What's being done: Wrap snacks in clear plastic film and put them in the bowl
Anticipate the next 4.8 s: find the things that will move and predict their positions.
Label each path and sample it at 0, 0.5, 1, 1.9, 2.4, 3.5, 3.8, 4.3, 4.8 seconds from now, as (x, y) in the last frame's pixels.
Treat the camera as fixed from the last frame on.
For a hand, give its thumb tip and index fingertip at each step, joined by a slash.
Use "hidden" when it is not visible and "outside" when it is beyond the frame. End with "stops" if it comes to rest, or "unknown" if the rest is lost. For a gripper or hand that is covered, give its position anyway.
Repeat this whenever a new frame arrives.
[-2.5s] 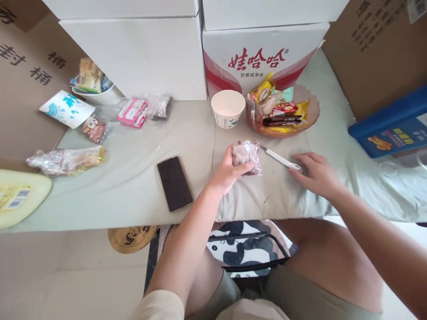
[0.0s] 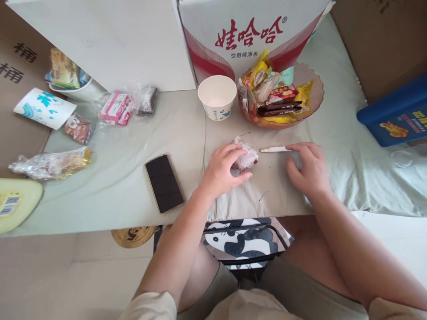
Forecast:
clear plastic film sheet: (245, 154) (248, 155) (232, 160) (247, 156) (240, 171) (237, 176) (240, 166) (242, 173) (242, 190)
bunch of brown snack packets: (243, 157) (247, 158) (245, 164) (250, 156) (250, 155) (262, 161) (294, 143) (288, 93) (288, 93)
left hand: (246, 170)/(245, 154) (250, 162)/(244, 158) (213, 142)/(208, 144) (218, 151)/(220, 153) (226, 190)/(225, 194) (228, 162)/(229, 165) (215, 156)/(217, 159) (222, 160)/(223, 165) (221, 177)/(207, 183)
right hand: (289, 157)/(283, 149) (262, 172)/(257, 162) (270, 164)/(264, 162) (280, 158)/(278, 158) (274, 173)/(269, 162) (255, 172)/(253, 154) (293, 140)/(290, 135) (277, 154)/(284, 141) (259, 166)/(257, 147)

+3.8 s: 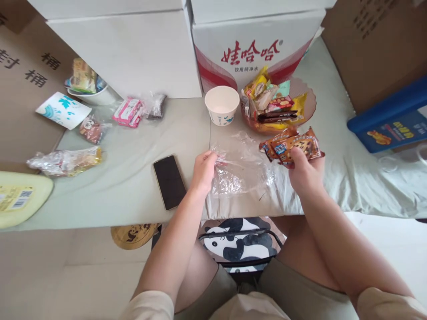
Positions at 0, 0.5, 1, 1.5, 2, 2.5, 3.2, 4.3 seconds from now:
clear plastic film sheet: (242, 166) (243, 172) (243, 188) (247, 187) (252, 182) (251, 178) (244, 171) (243, 170)
bunch of brown snack packets: (291, 147) (286, 103) stops
left hand: (218, 156)/(220, 159) (225, 160)/(225, 165) (225, 173)/(212, 180) (226, 169)/(230, 173) (225, 160)/(219, 158) (213, 146)/(207, 151) (202, 137)/(198, 144) (208, 158)/(206, 147)
right hand: (289, 143)/(286, 139) (274, 156)/(281, 144) (258, 166)/(256, 150) (275, 153)/(279, 149) (292, 143)/(292, 144) (293, 146)/(296, 145) (284, 155)/(290, 139) (279, 162)/(273, 152)

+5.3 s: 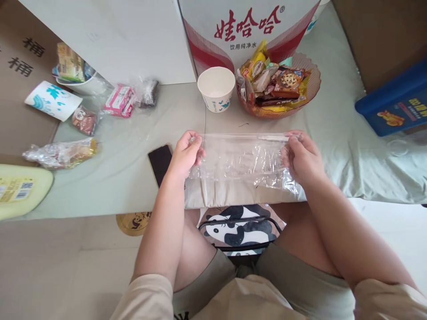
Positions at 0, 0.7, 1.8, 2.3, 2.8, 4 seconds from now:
clear plastic film sheet: (244, 162) (235, 156) (230, 152) (230, 153) (233, 153) (239, 149)
left hand: (201, 136)/(199, 140) (192, 137)/(187, 135) (239, 150)/(246, 158) (241, 152)/(247, 159) (242, 153)/(248, 160) (251, 164)/(254, 156)
right hand: (287, 132)/(285, 139) (270, 149)/(272, 135) (267, 154)/(265, 143) (273, 164)/(272, 167) (277, 184)/(276, 188) (265, 164)/(261, 165)

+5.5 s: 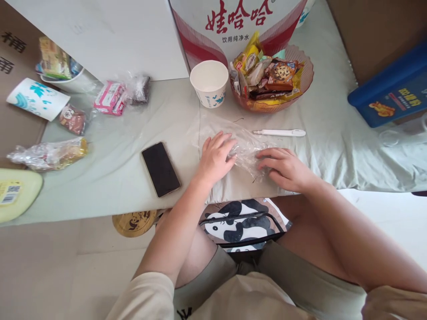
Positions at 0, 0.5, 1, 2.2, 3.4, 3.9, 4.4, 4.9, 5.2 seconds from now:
clear plastic film sheet: (237, 148) (242, 152) (244, 165) (238, 157) (254, 139) (254, 151) (248, 158) (252, 151) (250, 149)
left hand: (231, 155)/(237, 142) (212, 142)/(220, 137) (219, 144)/(216, 138) (223, 129)/(218, 136) (236, 148)/(235, 145) (234, 127)/(235, 150) (234, 140)/(232, 146) (241, 142)/(227, 125) (241, 145)/(230, 123)
right hand: (270, 170)/(257, 171) (269, 178)/(263, 177) (265, 198)/(257, 192) (246, 174)/(252, 172) (266, 148)/(267, 145) (278, 151)/(282, 153) (263, 148)/(266, 138) (267, 147)/(281, 124) (267, 147)/(271, 145)

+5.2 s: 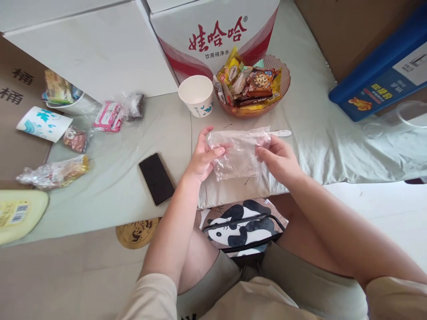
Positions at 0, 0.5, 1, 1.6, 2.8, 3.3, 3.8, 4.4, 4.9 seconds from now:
clear plastic film sheet: (238, 153) (236, 147) (235, 149) (238, 154) (239, 154) (230, 145) (199, 139) hidden hidden
left hand: (228, 150)/(218, 130) (227, 148)/(222, 145) (225, 149)/(222, 141) (219, 142)/(220, 149) (239, 153)/(243, 151) (236, 150)/(230, 150) (204, 137)/(190, 141) unknown
right hand: (252, 149)/(258, 148) (249, 148)/(251, 150) (246, 154)/(249, 146) (254, 150)/(261, 149) (242, 153)/(249, 140) (232, 150)/(237, 146) (228, 144)/(227, 141) (223, 144)/(218, 142) (220, 150)/(216, 147)

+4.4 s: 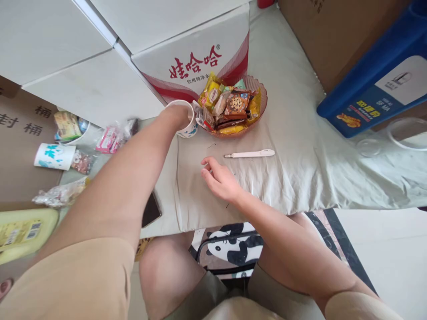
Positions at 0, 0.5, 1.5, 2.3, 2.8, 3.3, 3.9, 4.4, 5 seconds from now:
dark snack wrapped in film: (130, 127) (130, 127) (134, 129) (209, 176) (208, 175) stops
black smartphone: (151, 209) (151, 209) (151, 209) (151, 209) (151, 209) (148, 201) (149, 194) (152, 189) (145, 194)
right hand: (201, 172)/(199, 168) (200, 177)/(199, 172) (199, 179)/(198, 175) (215, 176)/(208, 169) (217, 180)/(210, 181) (211, 179)/(213, 183) stops

